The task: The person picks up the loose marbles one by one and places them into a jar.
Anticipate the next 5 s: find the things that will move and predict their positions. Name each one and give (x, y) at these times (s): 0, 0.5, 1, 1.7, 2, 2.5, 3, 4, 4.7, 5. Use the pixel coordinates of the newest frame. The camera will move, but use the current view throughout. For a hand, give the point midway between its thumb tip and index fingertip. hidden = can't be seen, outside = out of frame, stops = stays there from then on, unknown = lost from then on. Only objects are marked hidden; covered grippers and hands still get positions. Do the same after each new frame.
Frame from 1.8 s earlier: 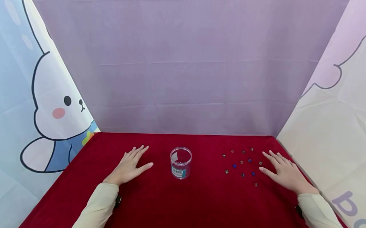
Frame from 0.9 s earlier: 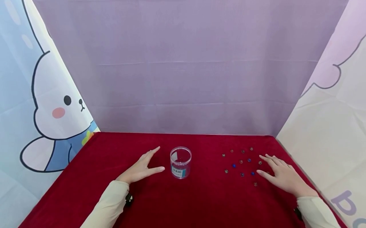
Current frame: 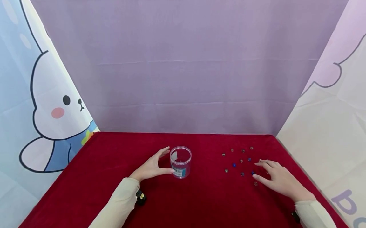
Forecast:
dark glass marble: (256, 184) hidden hidden (256, 183) (255, 183) (255, 180) (248, 177) (232, 168) (218, 161) (213, 157)
left hand: (170, 159) (175, 159) (177, 159) stops
right hand: (254, 172) (252, 178) (253, 184) (253, 186) (253, 186) (252, 183) (246, 180) (230, 170) (216, 163) (211, 160)

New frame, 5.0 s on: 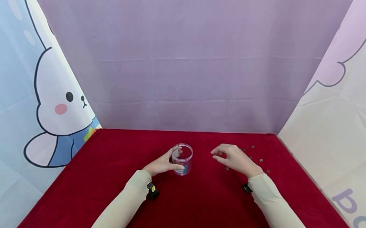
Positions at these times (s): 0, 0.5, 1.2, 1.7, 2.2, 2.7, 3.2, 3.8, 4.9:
dark glass marble: (214, 155) (205, 150) (192, 148) hidden hidden hidden hidden hidden hidden
right hand: (212, 158) (203, 152) (190, 151) (186, 150) (192, 151) (202, 152) (214, 155) (223, 162) (225, 169)

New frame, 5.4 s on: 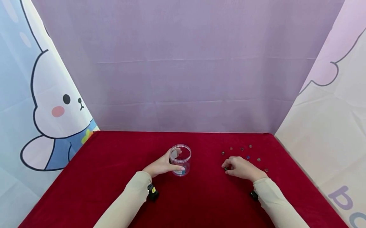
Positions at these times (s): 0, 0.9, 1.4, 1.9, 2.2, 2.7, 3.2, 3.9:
greenish glass marble: (226, 168) (226, 169) (224, 168) (218, 159) (213, 155) (204, 149) (197, 148) (189, 150)
right hand: (224, 171) (224, 171) (222, 170) (216, 162) (211, 158) (202, 152) (194, 150) (187, 152)

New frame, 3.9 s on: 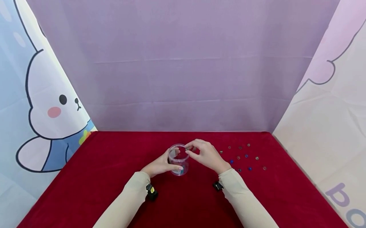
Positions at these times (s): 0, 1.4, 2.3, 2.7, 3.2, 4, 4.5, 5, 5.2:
right hand: (185, 151) (194, 156) (219, 157) (226, 157) (233, 159) (240, 167) (238, 173) stops

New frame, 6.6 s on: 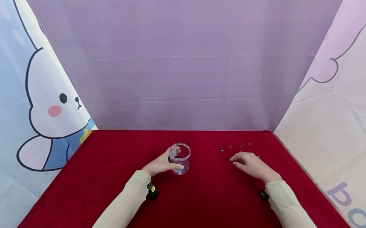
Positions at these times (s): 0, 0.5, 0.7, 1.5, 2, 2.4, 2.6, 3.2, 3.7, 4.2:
dark blue-gray glass marble: (234, 161) (227, 157) (223, 155) (207, 149) (198, 148) (192, 149) (189, 150) hidden hidden hidden
right hand: (232, 163) (224, 159) (220, 157) (204, 152) (195, 151) (189, 152) (187, 153) (182, 155) (184, 155) (190, 154)

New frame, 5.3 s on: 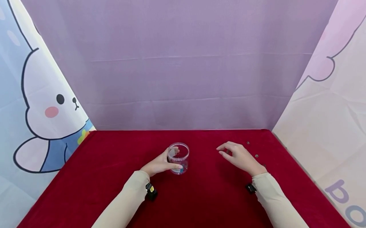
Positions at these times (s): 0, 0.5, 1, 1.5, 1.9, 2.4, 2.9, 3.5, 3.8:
right hand: (218, 153) (230, 153) (242, 158) (246, 161) (247, 166) (248, 169) (248, 170) (247, 170) (245, 168)

